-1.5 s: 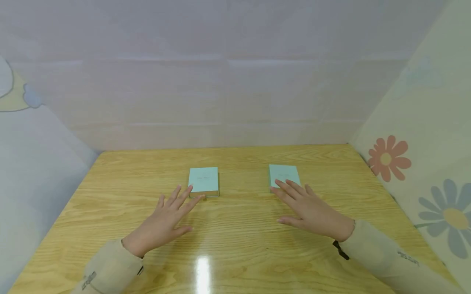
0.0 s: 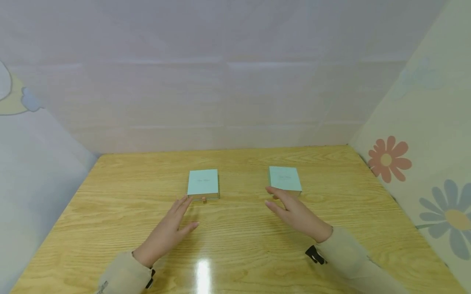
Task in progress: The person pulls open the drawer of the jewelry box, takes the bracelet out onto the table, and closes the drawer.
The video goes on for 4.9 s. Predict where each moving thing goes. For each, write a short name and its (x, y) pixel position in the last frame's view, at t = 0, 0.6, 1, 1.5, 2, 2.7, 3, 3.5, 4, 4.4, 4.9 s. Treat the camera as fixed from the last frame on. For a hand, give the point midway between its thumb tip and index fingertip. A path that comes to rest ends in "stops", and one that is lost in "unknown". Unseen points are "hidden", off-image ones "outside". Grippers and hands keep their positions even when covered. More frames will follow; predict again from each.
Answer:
right hand: (270, 195) (263, 200) (258, 200) (251, 198) (243, 197) (234, 196) (231, 194) (226, 197) (221, 193) stops

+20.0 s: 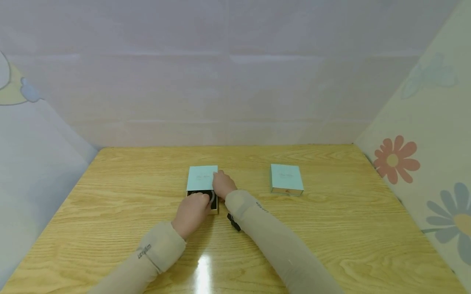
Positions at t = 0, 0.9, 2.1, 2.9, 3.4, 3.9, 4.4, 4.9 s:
pale pink bangle bracelet: (202, 197) (201, 196) (194, 194) (192, 197) (189, 195) (185, 194) (180, 192) (174, 192)
left hand: (211, 208) (209, 206) (196, 196) (189, 195) (184, 194) (180, 194) (174, 193) (168, 194)

